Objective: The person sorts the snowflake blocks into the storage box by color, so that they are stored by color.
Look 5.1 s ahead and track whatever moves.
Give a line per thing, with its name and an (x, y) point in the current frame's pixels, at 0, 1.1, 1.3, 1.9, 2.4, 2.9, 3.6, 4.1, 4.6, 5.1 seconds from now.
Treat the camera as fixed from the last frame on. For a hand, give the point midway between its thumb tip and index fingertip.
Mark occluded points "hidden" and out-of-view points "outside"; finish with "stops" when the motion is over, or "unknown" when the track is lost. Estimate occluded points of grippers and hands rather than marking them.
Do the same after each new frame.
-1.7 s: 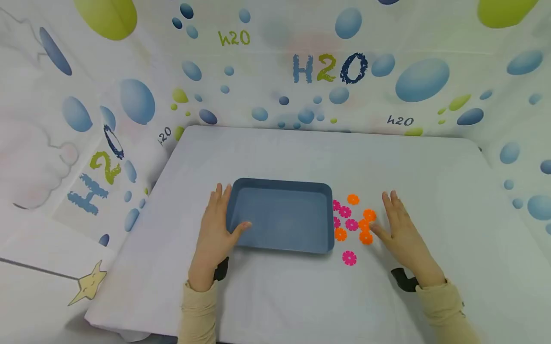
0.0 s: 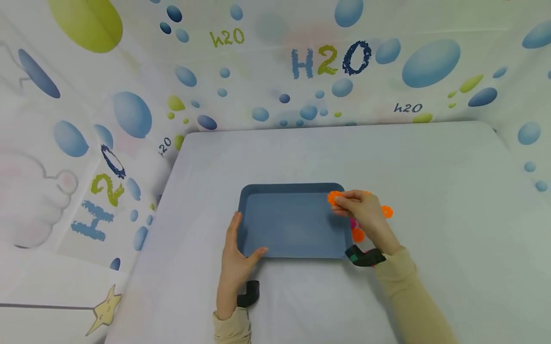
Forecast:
orange snowflake block: (334, 199) (254, 201) stops
orange snowflake block: (367, 197) (367, 197) (367, 197) (367, 196) (368, 200) (336, 174) (270, 201) stops
right hand: (329, 198) (285, 177) (332, 165) (359, 190) (357, 198) (331, 173) (265, 201) (269, 196) (335, 172) (382, 203)

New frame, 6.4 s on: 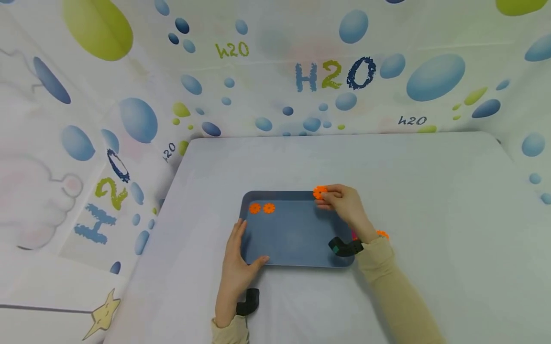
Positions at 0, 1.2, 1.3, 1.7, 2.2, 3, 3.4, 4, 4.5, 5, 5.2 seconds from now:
orange snowflake block: (320, 193) (283, 207) stops
orange snowflake block: (383, 235) (383, 235) (383, 235) (383, 235) (379, 239) (386, 249) (355, 218) (299, 207) stops
right hand: (317, 191) (287, 203) (299, 197) (355, 206) (368, 232) (374, 248) (347, 213) (296, 210) (296, 212) (334, 208) (343, 230)

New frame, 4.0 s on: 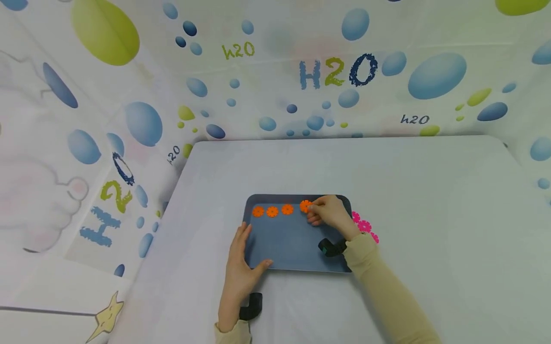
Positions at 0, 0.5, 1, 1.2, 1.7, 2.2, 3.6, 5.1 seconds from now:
orange snowflake block: (366, 245) (366, 245) (366, 245) (366, 245) (370, 243) (375, 242) (321, 205) (320, 207)
right hand: (303, 209) (304, 211) (342, 205) (353, 227) (359, 242) (362, 245) (317, 203) (350, 208)

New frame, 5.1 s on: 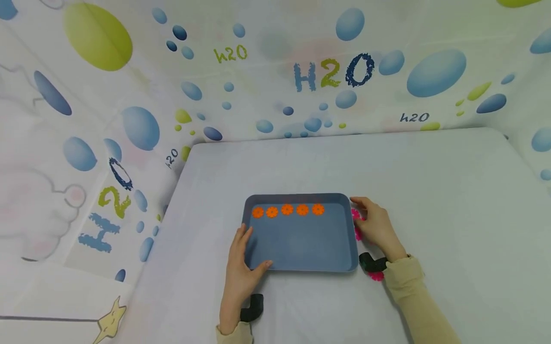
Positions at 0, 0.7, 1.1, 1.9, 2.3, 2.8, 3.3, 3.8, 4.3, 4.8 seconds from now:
pink snowflake block: (356, 214) (358, 213) (368, 195) (258, 226) stops
pink snowflake block: (358, 234) (358, 234) (358, 234) (358, 234) (358, 234) (358, 234) (358, 234) (357, 237) (359, 237) (371, 224)
right hand: (348, 209) (349, 215) (358, 197) (255, 230) (251, 231) (266, 214) (344, 206) (349, 230) (352, 236) (361, 225)

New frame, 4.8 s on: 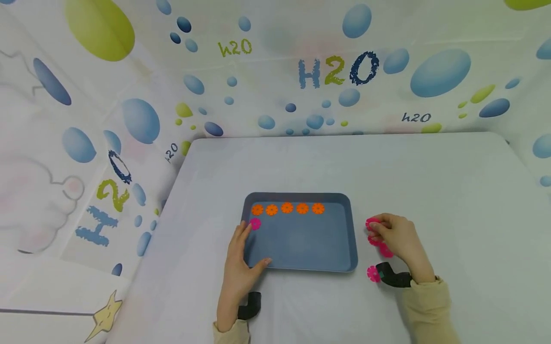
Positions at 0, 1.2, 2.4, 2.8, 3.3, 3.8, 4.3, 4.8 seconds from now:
pink snowflake block: (373, 224) (270, 222) stops
pink snowflake block: (375, 239) (375, 239) (375, 239) (382, 236) (379, 239) (373, 236) (325, 208) (292, 220)
right hand: (362, 225) (265, 227) (362, 216) (365, 230) (367, 232) (361, 226) (319, 201) (283, 218)

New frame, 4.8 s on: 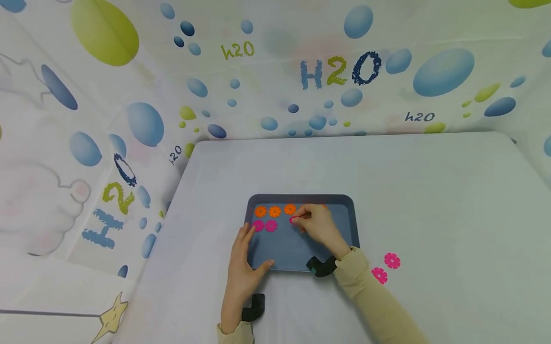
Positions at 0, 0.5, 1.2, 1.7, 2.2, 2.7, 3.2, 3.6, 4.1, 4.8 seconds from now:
pink snowflake block: (392, 261) (392, 261) (392, 261) (392, 261) (392, 261) (396, 258) (405, 253) (387, 232) (321, 210) (308, 228)
right hand: (286, 219) (282, 228) (300, 211) (365, 223) (381, 249) (384, 254) (387, 255) (375, 220) (313, 206) (301, 227)

